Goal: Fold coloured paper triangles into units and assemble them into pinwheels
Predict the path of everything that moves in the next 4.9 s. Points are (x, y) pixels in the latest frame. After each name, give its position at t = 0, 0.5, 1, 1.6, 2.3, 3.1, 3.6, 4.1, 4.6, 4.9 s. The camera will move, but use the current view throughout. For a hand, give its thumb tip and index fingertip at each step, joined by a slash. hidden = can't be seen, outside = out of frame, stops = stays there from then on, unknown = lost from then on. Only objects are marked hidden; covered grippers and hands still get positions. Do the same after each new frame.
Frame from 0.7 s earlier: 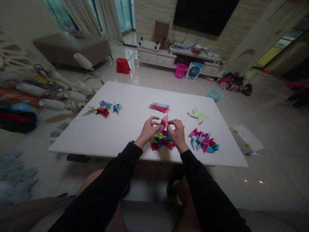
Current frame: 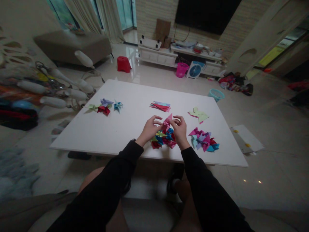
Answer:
pink origami piece: (168, 120) (168, 123) (167, 124) (167, 125) (163, 120) (165, 123) (211, 124) (216, 140) stops
left hand: (166, 126)/(162, 120) (168, 127)/(163, 121) (166, 126)/(163, 121) (164, 128)/(164, 121) (163, 125)/(158, 119) (162, 124)/(159, 120) (159, 122)/(158, 119) (159, 122)/(158, 118) (162, 125)/(162, 122) (164, 124)/(165, 125)
right hand: (170, 120)/(174, 118) (169, 122)/(172, 120) (169, 122)/(172, 120) (169, 122)/(172, 119) (170, 124)/(171, 120) (167, 123)/(166, 125) (214, 126)/(213, 127) (220, 139)/(220, 139) (196, 123)/(197, 119) (154, 125)/(153, 114)

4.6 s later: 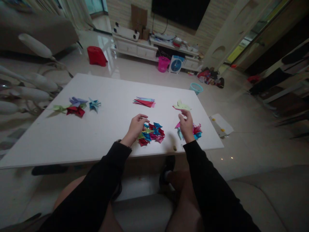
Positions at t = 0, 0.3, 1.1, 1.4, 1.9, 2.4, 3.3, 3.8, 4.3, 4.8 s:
red foil origami piece: (79, 112) (79, 112) (79, 112) (79, 112) (79, 112) (79, 112) (79, 112) (79, 112) (112, 118) (147, 123)
right hand: (180, 115)/(181, 111) (138, 121)/(136, 109) (146, 110)/(148, 99) (147, 110)/(150, 99) (147, 111)/(150, 99) (148, 112)/(151, 101) unknown

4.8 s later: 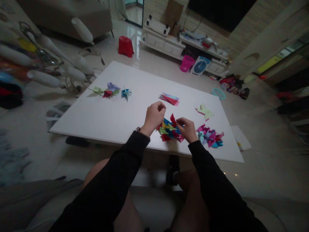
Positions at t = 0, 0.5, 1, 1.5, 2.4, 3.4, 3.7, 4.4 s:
red foil origami piece: (173, 121) (167, 122) hidden hidden hidden hidden hidden hidden
red foil origami piece: (108, 93) (108, 93) (108, 93) (109, 95) (112, 97) (116, 100) (129, 107) (167, 125)
left hand: (163, 110)/(166, 111) (164, 112)/(166, 112) (155, 105)/(159, 104) (143, 93)/(143, 89) (150, 97)/(150, 90) (151, 93)/(153, 90) (153, 97)/(155, 94) (166, 106)/(168, 104)
right hand: (177, 122)/(176, 123) (170, 122)/(168, 121) (131, 120)/(126, 114) unknown

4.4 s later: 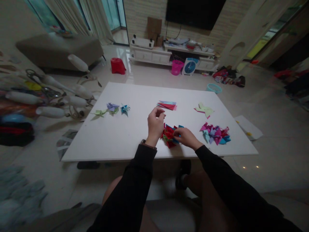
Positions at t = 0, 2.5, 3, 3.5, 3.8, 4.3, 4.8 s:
pale blue origami crane: (126, 108) (133, 103) (178, 111) (183, 117) (184, 117) (183, 118) (190, 112)
left hand: (163, 115)/(165, 113) (153, 112)/(151, 115) (203, 141)/(203, 142) (211, 148)/(208, 144) (210, 144)/(207, 137) (207, 142)/(206, 138) (215, 159)/(215, 157)
right hand: (175, 136)/(173, 138) (136, 112)/(136, 109) (181, 118)/(180, 119) (189, 122)/(188, 122) (190, 119)/(189, 115) (185, 118)/(186, 118) (198, 112)/(190, 114)

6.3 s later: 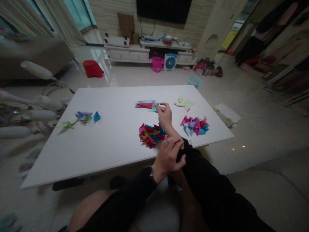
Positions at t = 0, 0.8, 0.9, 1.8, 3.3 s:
left hand: (184, 156)/(185, 145) (184, 156)/(183, 154) (181, 151)/(181, 145) (179, 148)/(182, 145) (167, 147)/(176, 143)
right hand: (157, 106)/(160, 105) (155, 108)/(155, 102) (156, 107)/(155, 103) (157, 107)/(155, 107) (158, 110)/(156, 110)

